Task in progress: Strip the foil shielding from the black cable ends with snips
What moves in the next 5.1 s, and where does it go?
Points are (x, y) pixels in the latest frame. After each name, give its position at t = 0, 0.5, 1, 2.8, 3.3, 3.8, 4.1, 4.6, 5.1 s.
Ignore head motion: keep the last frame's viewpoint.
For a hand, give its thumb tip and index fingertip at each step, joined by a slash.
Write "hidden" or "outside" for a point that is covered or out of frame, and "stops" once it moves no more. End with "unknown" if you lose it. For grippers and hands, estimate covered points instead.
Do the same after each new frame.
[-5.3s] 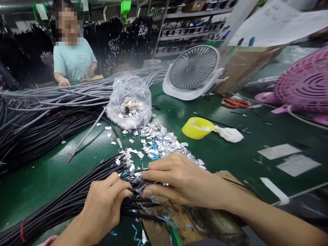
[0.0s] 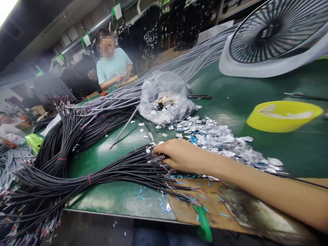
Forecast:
small black snips: (158, 156) (158, 157) (159, 158) (163, 142) (166, 141) (169, 137) (168, 138) (167, 139) (166, 142)
black cable bundle with red tie: (117, 172) (117, 172) (117, 172) (110, 171) (117, 166) stops
right hand: (166, 155)/(162, 159) (167, 155)/(162, 160) (166, 156)/(162, 160) (161, 144)/(154, 144) (167, 142)/(162, 142) (166, 142)/(165, 137) (166, 141)/(163, 135) (166, 141)/(162, 135) (171, 143)/(164, 142)

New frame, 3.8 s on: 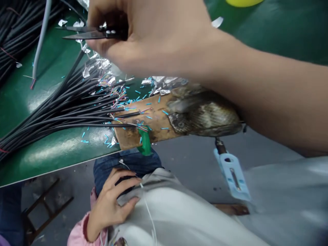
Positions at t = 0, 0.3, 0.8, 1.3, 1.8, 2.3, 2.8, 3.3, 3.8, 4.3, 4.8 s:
small black snips: (100, 32) (99, 34) (97, 38) (97, 47) (97, 51) (97, 51) (96, 49) (97, 52) (95, 57) (92, 44) (90, 50)
black cable bundle with red tie: (44, 122) (44, 122) (44, 122) (44, 122) (44, 122) (44, 122) (44, 122) (44, 122) (44, 122) (44, 122) (32, 132)
left hand: (134, 195)/(140, 180) (142, 182)/(144, 177) (137, 174)/(138, 173) (137, 175)/(137, 173) (130, 171)/(132, 170) (127, 178)/(129, 175) (128, 176)/(129, 173) (128, 177)/(130, 176) (128, 186)/(127, 180) unknown
right hand: (94, 43)/(97, 39) (92, 37)/(93, 35) (92, 39)/(91, 35) (103, 45)/(96, 50) (103, 53)/(95, 55) (105, 49)/(97, 54) (106, 49)/(97, 54) (107, 50)/(97, 56) (104, 54)/(96, 59) (92, 50)/(78, 55) (87, 53)/(75, 57)

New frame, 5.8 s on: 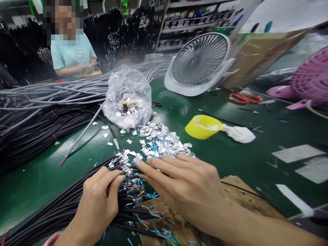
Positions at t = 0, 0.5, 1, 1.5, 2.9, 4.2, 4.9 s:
small black snips: hidden hidden hidden (141, 162) (133, 183) (130, 176) hidden
black cable bundle with red tie: (59, 208) (59, 210) (58, 210) (57, 211) (49, 213) (50, 214) (55, 211)
left hand: (119, 176)/(126, 175) (120, 176)/(127, 176) (119, 175)/(126, 183) (118, 179)/(121, 194) (119, 195)/(121, 205) (123, 196)/(117, 213) (115, 175)/(119, 184)
right hand: (147, 168)/(141, 167) (147, 168)/(141, 168) (147, 172)/(137, 171) (134, 164)/(133, 157) (140, 196)/(138, 198) (132, 189)/(130, 196) (142, 173)/(138, 166)

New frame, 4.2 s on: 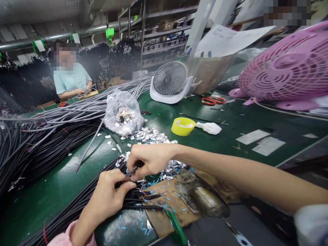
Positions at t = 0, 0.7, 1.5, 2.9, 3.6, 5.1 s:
small black snips: (135, 167) hidden hidden (157, 176) (120, 160) (141, 158)
black cable bundle with red tie: (78, 208) (82, 204) (84, 203) (78, 212) (69, 218) (76, 212)
left hand: (132, 182)/(130, 195) (124, 169)/(128, 177) (126, 170)/(130, 179) (120, 178)/(125, 181) (106, 168)/(110, 180) (113, 177)/(124, 178)
right hand: (138, 176)/(137, 181) (142, 160)/(140, 159) (142, 163)/(143, 167) (142, 174)/(135, 171) (113, 161)/(112, 167) (124, 165)/(140, 172)

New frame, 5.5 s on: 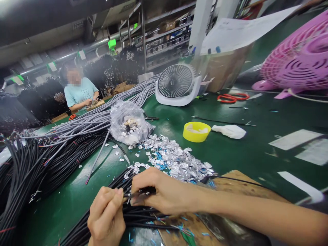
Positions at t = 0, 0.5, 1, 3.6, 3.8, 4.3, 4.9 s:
small black snips: (142, 193) (140, 176) hidden (141, 177) (146, 233) (147, 174) (149, 178)
black cable bundle with red tie: (82, 231) (83, 226) (84, 228) (136, 204) (87, 231) (81, 239) (79, 240)
left hand: (117, 196)/(126, 195) (116, 187)/(124, 205) (116, 184)/(123, 203) (122, 185)/(126, 175) (117, 181)/(120, 170) (115, 191)/(121, 178) (115, 192)/(122, 179)
right hand: (132, 201)/(139, 206) (129, 179)/(124, 180) (133, 180)/(130, 177) (135, 183)/(136, 185) (141, 207)/(137, 215) (134, 171)/(127, 177) (131, 175)/(135, 190)

